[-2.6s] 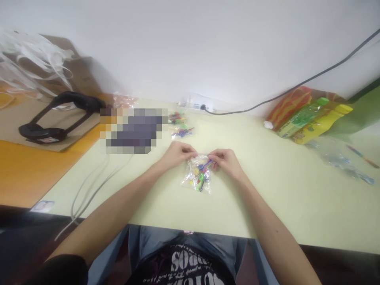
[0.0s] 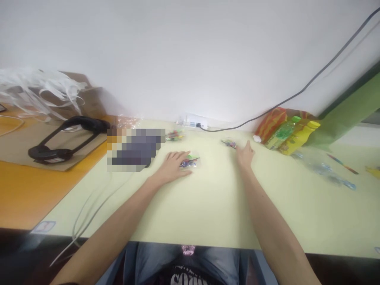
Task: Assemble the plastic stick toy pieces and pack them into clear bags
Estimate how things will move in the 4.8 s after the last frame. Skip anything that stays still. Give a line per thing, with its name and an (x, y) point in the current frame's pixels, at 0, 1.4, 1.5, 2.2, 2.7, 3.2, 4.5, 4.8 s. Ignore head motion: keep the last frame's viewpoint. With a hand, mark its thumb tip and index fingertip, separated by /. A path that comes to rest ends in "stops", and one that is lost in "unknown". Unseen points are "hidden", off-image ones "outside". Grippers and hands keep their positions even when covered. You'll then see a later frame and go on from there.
clear plastic bag: (189, 162) (198, 178) (200, 176) (166, 162) (188, 161) (190, 156) hidden hidden
green stick toy piece: hidden hidden hidden (202, 167) (200, 177) stops
left hand: (191, 172)/(191, 153) (191, 184)/(207, 166) (191, 185)/(209, 166) (154, 173)/(160, 143) (185, 170)/(182, 148) (193, 164)/(190, 152) (193, 160)/(192, 149) (193, 169)/(197, 166)
right hand: (238, 146)/(246, 141) (221, 160)/(217, 158) (220, 160)/(216, 158) (194, 192)/(188, 178) (202, 199)/(194, 183) (198, 167)/(193, 162) (214, 162)/(209, 156) (213, 170)/(209, 169)

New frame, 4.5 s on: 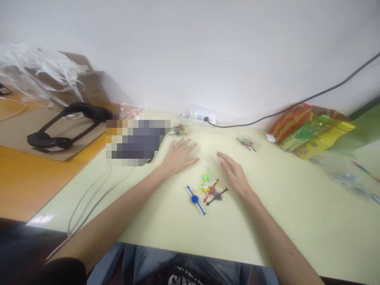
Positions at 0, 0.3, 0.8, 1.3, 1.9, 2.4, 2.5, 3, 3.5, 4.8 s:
green stick toy piece: (205, 179) (205, 179) (206, 179) (205, 176) (206, 171) (195, 160) (193, 158) (190, 156) (193, 158) (200, 167)
blue stick toy piece: (195, 199) (195, 199) (195, 199) (195, 199) (195, 199) (195, 199) (190, 189) (208, 190) (221, 194) (221, 194)
red stick toy piece: (212, 191) (212, 191) (212, 191) (212, 191) (212, 191) (216, 185) (216, 183) hidden hidden (235, 186)
black stick toy piece: (217, 196) (217, 196) (217, 196) (217, 196) (217, 196) (223, 193) (224, 192) (237, 195) hidden (244, 189)
left hand: (198, 159)/(197, 146) (198, 169)/(202, 166) (204, 181)/(207, 179) (204, 179)/(207, 176) (205, 179)/(208, 171) (195, 163)/(199, 157) (192, 161)/(196, 156) (191, 157)/(192, 153) (194, 161)/(196, 156) (201, 171)/(200, 170)
right hand: (222, 164)/(216, 156) (220, 172)/(215, 169) (212, 175)/(207, 173) (216, 173)/(216, 175) (215, 170)/(214, 170) (194, 192)/(193, 178) (180, 207)/(178, 188) (204, 199)/(194, 190) (212, 185)/(207, 172) (204, 171)/(205, 178)

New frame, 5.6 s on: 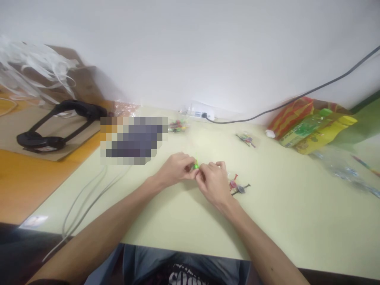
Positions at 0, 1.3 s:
green stick toy piece: (196, 166) (185, 170)
left hand: (197, 169)/(192, 170) (191, 175)/(193, 166)
right hand: (199, 172)/(201, 179) (218, 157)/(214, 162)

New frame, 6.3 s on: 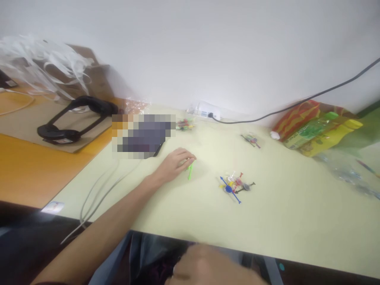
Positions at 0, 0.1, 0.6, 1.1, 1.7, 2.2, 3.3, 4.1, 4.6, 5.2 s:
blue stick toy piece: (229, 189) (229, 189) (229, 189) (229, 197) (232, 197) (241, 192) (212, 172) (214, 168) (202, 170) (199, 175)
left hand: (193, 160)/(196, 162) (195, 163)/(198, 163) (201, 169)/(205, 171) (201, 170)/(204, 171) (200, 167)/(203, 168) (204, 173)/(210, 168) (214, 176)/(207, 178) (197, 154)/(194, 153) (201, 174)/(198, 169) (202, 178)/(202, 172)
right hand: outside (203, 217)/(207, 220) (219, 176)/(226, 185) (227, 189)/(227, 194) (226, 204)/(234, 218) (240, 203)/(251, 222) (213, 181)/(212, 193) (214, 177)/(217, 193) (202, 176)/(205, 184) (237, 183)/(238, 179)

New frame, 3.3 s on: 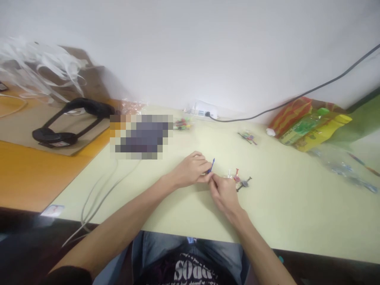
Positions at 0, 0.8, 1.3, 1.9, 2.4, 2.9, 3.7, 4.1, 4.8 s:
blue stick toy piece: (211, 169) (212, 165) (201, 167) (198, 173) stops
white stick toy piece: (229, 175) (229, 175) (229, 175) (229, 175) (228, 181) (237, 172) (207, 161) stops
left hand: (213, 173)/(206, 175) (196, 152)/(193, 151) (200, 171)/(197, 167) (201, 176)/(202, 170) (201, 174)/(202, 168) (202, 164)/(204, 161) (205, 167)/(210, 161) (204, 162)/(201, 157) (207, 162)/(205, 161)
right hand: (212, 178)/(211, 190) (213, 174)/(216, 189) (201, 174)/(204, 181) (236, 179)/(236, 175) (228, 177)/(223, 174) (240, 168)/(239, 165) (202, 165)/(208, 151) (214, 160)/(209, 152) (209, 164)/(209, 171)

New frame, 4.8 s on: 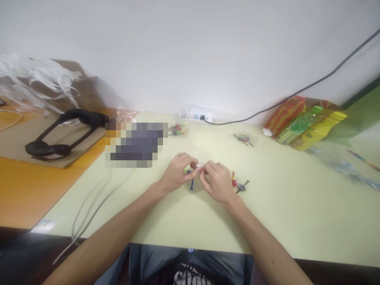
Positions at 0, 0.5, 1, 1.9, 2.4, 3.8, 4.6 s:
white stick toy piece: (199, 167) (193, 167) (202, 173) (205, 181) stops
yellow stick toy piece: (223, 190) (223, 190) (223, 190) (223, 190) hidden (204, 173) (199, 169)
left hand: (201, 169)/(198, 168) (196, 167)/(192, 169) (204, 178)/(205, 172) (205, 182)/(207, 175) (204, 183)/(206, 179) (202, 172)/(204, 168) (200, 169)/(199, 166)
right hand: (203, 170)/(203, 177) (215, 165)/(216, 173) (211, 177)/(214, 186) (223, 184)/(221, 184) (219, 193)/(219, 201) (208, 162)/(206, 164) (205, 170)/(205, 175)

